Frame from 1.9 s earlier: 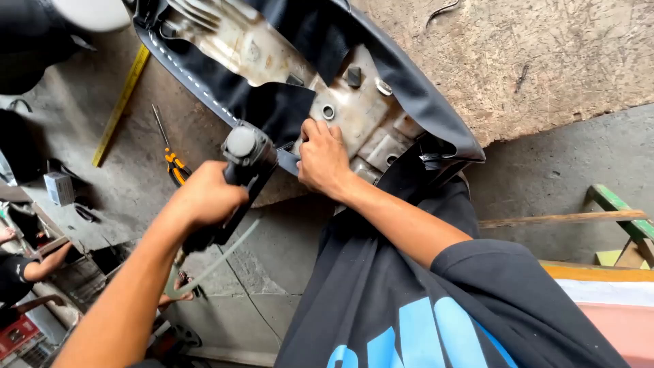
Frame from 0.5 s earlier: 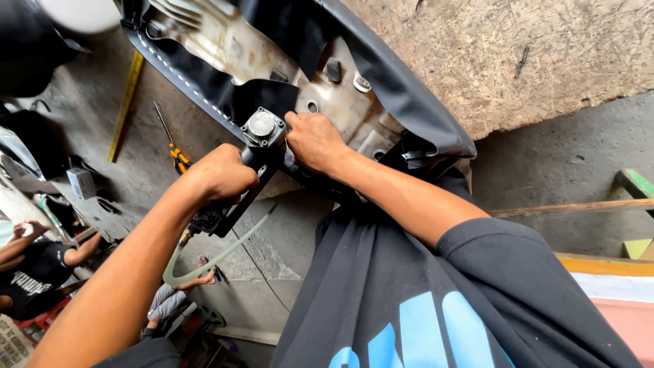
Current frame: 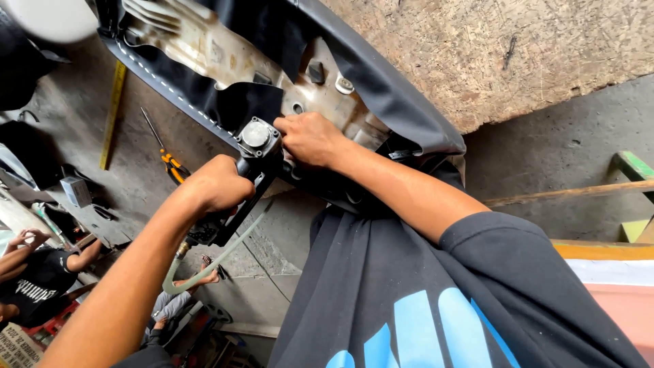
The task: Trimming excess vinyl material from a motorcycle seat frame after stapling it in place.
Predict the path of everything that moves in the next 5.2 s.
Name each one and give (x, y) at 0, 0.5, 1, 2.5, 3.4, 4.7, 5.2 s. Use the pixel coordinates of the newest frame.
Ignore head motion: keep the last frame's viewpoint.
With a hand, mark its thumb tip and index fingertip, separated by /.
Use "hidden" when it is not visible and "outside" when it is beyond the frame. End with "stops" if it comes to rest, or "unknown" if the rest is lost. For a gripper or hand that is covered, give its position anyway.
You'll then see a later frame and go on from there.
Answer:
motorcycle seat with black vinyl cover: (271, 67) (265, 80) (218, 110) (209, 136) (215, 142) (212, 146) (209, 142)
black pneumatic staple gun: (241, 176) (225, 215) (251, 233) (266, 230) (283, 237) (307, 236) (305, 241)
left hand: (245, 197)/(241, 200) (245, 224)/(228, 246) (263, 247)/(268, 229) (274, 239)/(275, 235) (294, 250)/(291, 245) (314, 246)/(316, 241) (314, 253)/(315, 248)
right hand: (287, 152)/(295, 141) (337, 81)/outside (305, 135)/(295, 45) (301, 175)/(281, 95) (306, 176)/(278, 102) (304, 195)/(273, 127) (301, 199)/(272, 131)

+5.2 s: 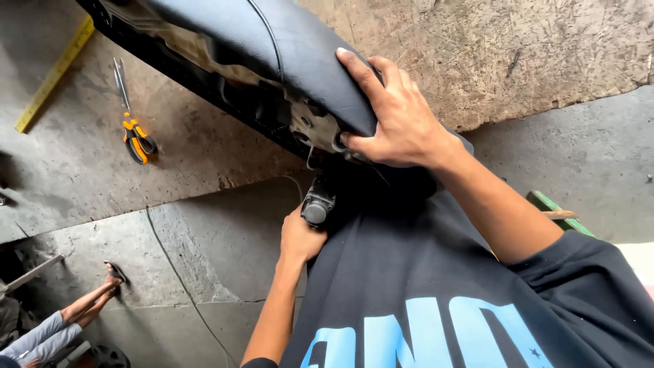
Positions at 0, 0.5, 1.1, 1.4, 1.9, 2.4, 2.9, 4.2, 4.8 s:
motorcycle seat with black vinyl cover: (266, 53) (277, 57) (293, 26) (295, 2) (294, 4) outside outside (294, 21) (300, 16)
black pneumatic staple gun: (317, 208) (302, 220) (213, 170) (221, 154) (210, 199) (210, 199) (210, 199) (210, 199) (226, 142)
left hand: (319, 226)/(319, 221) (307, 238)/(303, 233) (234, 172)/(208, 158) (252, 159)/(218, 141) (348, 175)/(349, 146) outside (582, 18)/outside (292, 174)/(262, 173) (247, 165)/(218, 150)
right hand: (345, 142)/(344, 53) (371, 94)/(376, 13) (455, 160)/(466, 141) (417, 179)/(448, 152) (432, 168)/(442, 155) (553, 82)/(550, 71) (610, 22)/(622, 7) (379, 159)/(381, 124) (379, 144)/(391, 132)

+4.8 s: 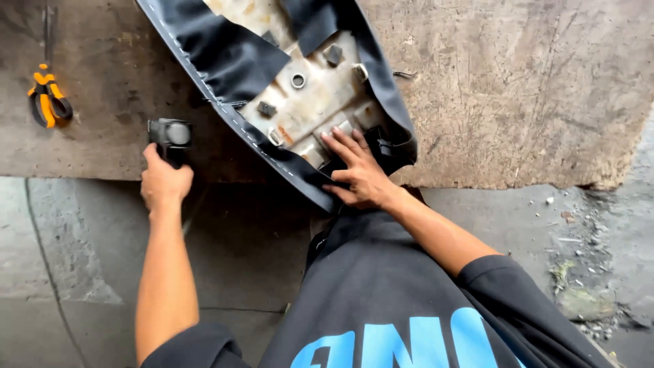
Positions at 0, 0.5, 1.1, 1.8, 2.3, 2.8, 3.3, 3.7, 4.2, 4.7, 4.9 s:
motorcycle seat with black vinyl cover: (278, 56) (287, 61) (278, 59) (276, 65) (280, 67) (289, 56) (274, 52) (246, 48) (225, 63) (232, 65) (227, 59)
black pneumatic staple gun: (169, 148) (327, 185) (357, 153) (356, 164) (362, 178) (347, 205) (181, 217) (106, 178) (123, 163) (250, 267) (234, 264)
left hand: (182, 169)/(154, 145) (290, 236)/(277, 246) (312, 203)/(307, 205) (318, 212)/(313, 216) (324, 220)/(326, 223) (321, 241)/(319, 249) (199, 231)/(177, 210) (148, 174)/(115, 154) (160, 162)/(116, 147) (269, 257)/(268, 261) (254, 260)/(244, 255)
right hand: (320, 188)/(333, 180) (325, 178)/(336, 177) (317, 179)/(321, 180) (314, 178)/(319, 177) (318, 174)/(322, 172) (323, 179)/(333, 168) (338, 214)/(307, 191) (297, 200)/(263, 188) (276, 188)/(248, 171) (282, 214)/(247, 165) (284, 225)/(252, 171)

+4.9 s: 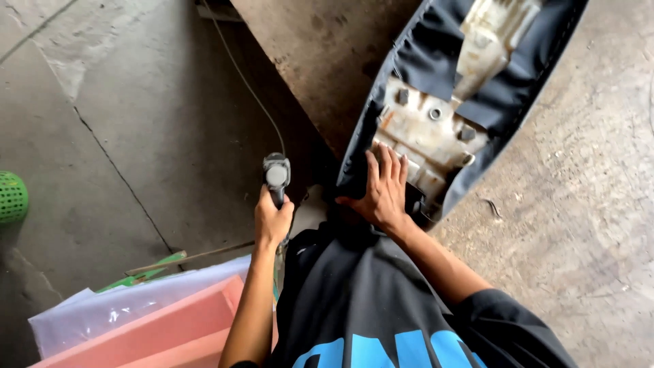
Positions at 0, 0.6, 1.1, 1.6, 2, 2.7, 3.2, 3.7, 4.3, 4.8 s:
motorcycle seat with black vinyl cover: (455, 87) (457, 70) (445, 84) (445, 79) (438, 84) (435, 83) (439, 77) (437, 71) (432, 67) (440, 64)
black pneumatic staple gun: (276, 186) (310, 41) (324, 37) (324, 37) (324, 37) (324, 37) (324, 37) (324, 37) (326, 30) (329, 35)
orange-handled scissors: outside outside outside outside outside (270, 194) (259, 192) (266, 16) outside outside
left hand: (284, 199)/(278, 188) (328, 64)/(328, 22) outside outside (268, 16)/(258, 10) (251, 220)/(247, 210) (253, 218)/(247, 210) (272, 48)/(260, 47) (312, 59)/(310, 31) (336, 35)/(329, 10)
right hand: (337, 205)/(367, 152) (331, 175)/(371, 142) (336, 168)/(356, 156) (316, 196)/(316, 182) (340, 183)/(351, 159) (338, 153)/(352, 150) (337, 148)/(353, 141) (317, 156)/(335, 142) (325, 140)/(332, 128) (328, 140)/(328, 128)

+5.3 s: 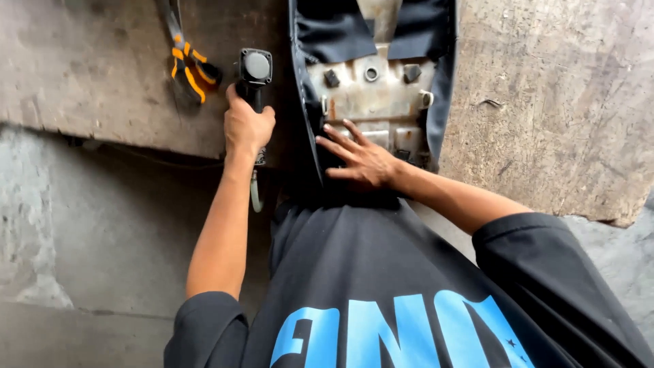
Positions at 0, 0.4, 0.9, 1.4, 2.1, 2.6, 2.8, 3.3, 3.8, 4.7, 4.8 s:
motorcycle seat with black vinyl cover: (373, 49) (374, 50) (381, 55) (379, 51) (375, 52) (376, 52) (376, 53) (377, 53) (385, 53) stops
black pneumatic staple gun: (252, 94) (296, 219) (364, 237) (363, 221) (361, 222) (360, 217) (365, 229) (360, 218) (381, 246) (316, 221) (307, 214)
left hand: (263, 110)/(237, 88) (316, 215)/(305, 220) (393, 248)/(359, 231) (385, 217)/(359, 217) (384, 226)/(358, 222) (384, 213)/(363, 218) (387, 229)/(360, 222) (377, 216)/(360, 221) (401, 256)/(371, 237) (336, 223)/(306, 232) (325, 215)/(310, 218)
right hand: (334, 185)/(331, 170) (342, 197)/(326, 172) (338, 187)/(332, 172) (334, 180)/(324, 168) (329, 176)/(320, 165) (327, 173)/(319, 164) (328, 176)/(320, 164) (328, 174)/(322, 164) (339, 180)/(331, 165) (335, 193)/(339, 173) (335, 185)/(324, 167)

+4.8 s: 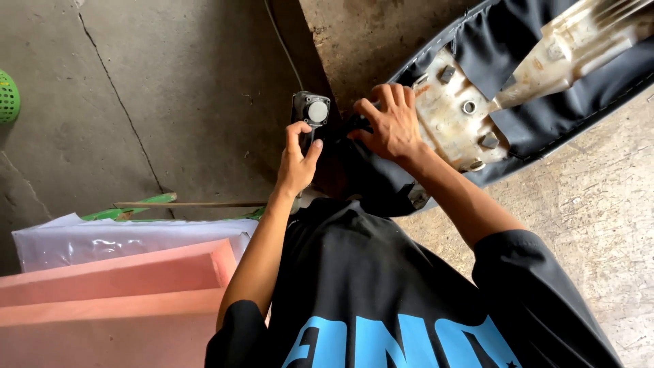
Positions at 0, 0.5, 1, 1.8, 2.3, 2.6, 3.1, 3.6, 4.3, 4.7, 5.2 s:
black pneumatic staple gun: (308, 128) (328, 117) (322, 111) (327, 115) (327, 117) (326, 116) (329, 116) (327, 115) (324, 111) (290, 168) (324, 177)
left hand: (318, 139)/(307, 129) (344, 137)/(337, 132) (334, 136)/(331, 122) (341, 133)/(336, 126) (339, 132)/(337, 129) (338, 132)/(335, 130) (341, 138)/(336, 127) (340, 134)/(333, 127) (344, 129)/(332, 118) (311, 175)/(306, 161) (326, 198)/(326, 167)
right hand: (351, 132)/(362, 109) (347, 136)/(361, 115) (344, 137)/(352, 100) (364, 140)/(386, 102) (374, 128)/(369, 108) (355, 136)/(359, 107) (361, 127)/(358, 132) (358, 124)/(359, 130) (345, 129)/(360, 103) stops

